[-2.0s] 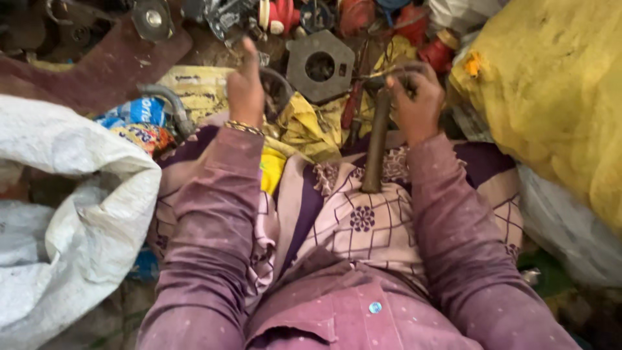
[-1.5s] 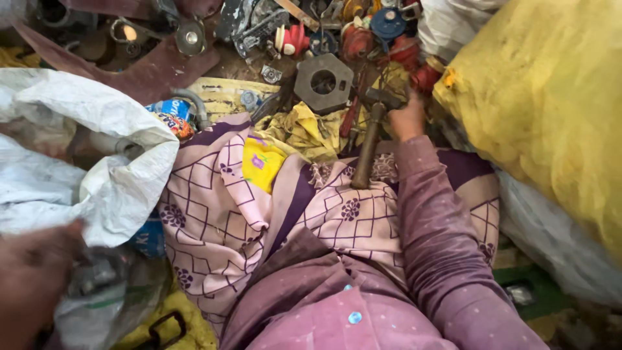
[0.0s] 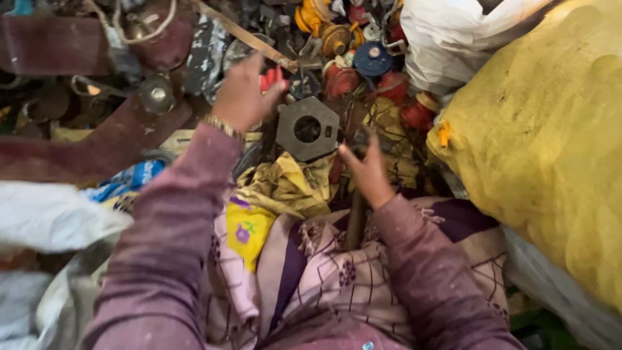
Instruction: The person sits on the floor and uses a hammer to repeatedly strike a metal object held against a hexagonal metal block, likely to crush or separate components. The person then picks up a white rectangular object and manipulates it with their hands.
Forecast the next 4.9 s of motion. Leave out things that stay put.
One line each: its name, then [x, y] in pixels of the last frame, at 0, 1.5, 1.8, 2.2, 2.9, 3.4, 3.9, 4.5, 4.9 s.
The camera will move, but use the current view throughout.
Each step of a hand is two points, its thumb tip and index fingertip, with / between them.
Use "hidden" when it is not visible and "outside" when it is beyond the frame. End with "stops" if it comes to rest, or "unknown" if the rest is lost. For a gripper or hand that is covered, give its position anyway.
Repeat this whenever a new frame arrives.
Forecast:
white rectangular metal box: hidden [342, 98] [346, 108] [341, 99] [347, 117] [342, 123] [315, 154] [319, 155] [323, 156]
left hand: [281, 87]/[263, 53] [312, 141]/[295, 100] [300, 109]/[293, 109] [307, 130]/[274, 87] [305, 136]/[288, 97] [317, 156]/[292, 104] [333, 188]/[320, 106] [339, 200]/[329, 107] [339, 204]/[332, 111]
right hand: [342, 149]/[362, 126] [432, 116]/[444, 101] [411, 112]/[426, 91] [436, 114]/[412, 94] [422, 109]/[397, 111] [437, 107]/[396, 102] [366, 143]/[367, 133] [341, 181]/[342, 169] [355, 180]/[351, 170]

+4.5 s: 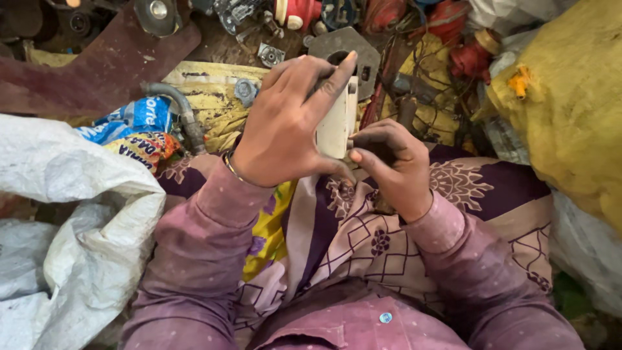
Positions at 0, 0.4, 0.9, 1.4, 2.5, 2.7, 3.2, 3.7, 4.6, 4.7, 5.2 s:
white rectangular metal box: [334, 121] [339, 122] [340, 122] [342, 123] [349, 121] [350, 125] [344, 146] [351, 138] [363, 140] [357, 140] [362, 145]
left hand: [354, 177]/[354, 54] [354, 182]/[359, 59] [356, 180]/[360, 56] [354, 180]/[362, 60] [355, 185]/[358, 59] [355, 187]/[359, 62] [360, 200]/[377, 85] [362, 200]/[390, 91] [368, 217]/[372, 78] [312, 196]/[343, 61] [333, 180]/[351, 68]
right hand: [354, 151]/[357, 137] [374, 152]/[370, 140] [358, 149]/[361, 140] [352, 150]/[359, 147] [357, 119]/[360, 119] [358, 122]/[360, 121] [364, 117]/[362, 106] [377, 129]/[382, 114] [360, 155]/[404, 97] [373, 138]/[397, 90] [409, 116]/[412, 85]

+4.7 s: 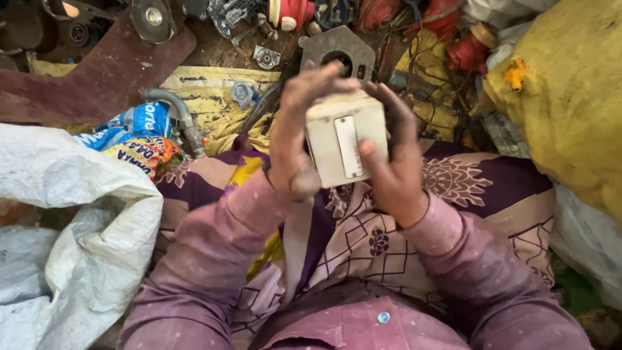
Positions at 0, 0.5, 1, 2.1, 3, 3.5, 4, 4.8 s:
white rectangular metal box: [346, 138] [352, 143] [357, 144] [316, 120] [328, 129] [340, 137] [348, 142] [347, 154]
left hand: [300, 192]/[329, 61] [323, 177]/[339, 68] [335, 171]/[350, 64] [302, 112]/[289, 48] [331, 113]/[346, 86] [341, 111]/[355, 90] [348, 114]/[363, 97] [348, 123]/[362, 116]
right hand: [363, 136]/[384, 87] [397, 113]/[400, 83] [402, 114]/[405, 86] [436, 86]/[438, 76] [447, 82]/[449, 73] [381, 120]/[386, 111] [358, 122]/[364, 110] [394, 115]/[392, 91]

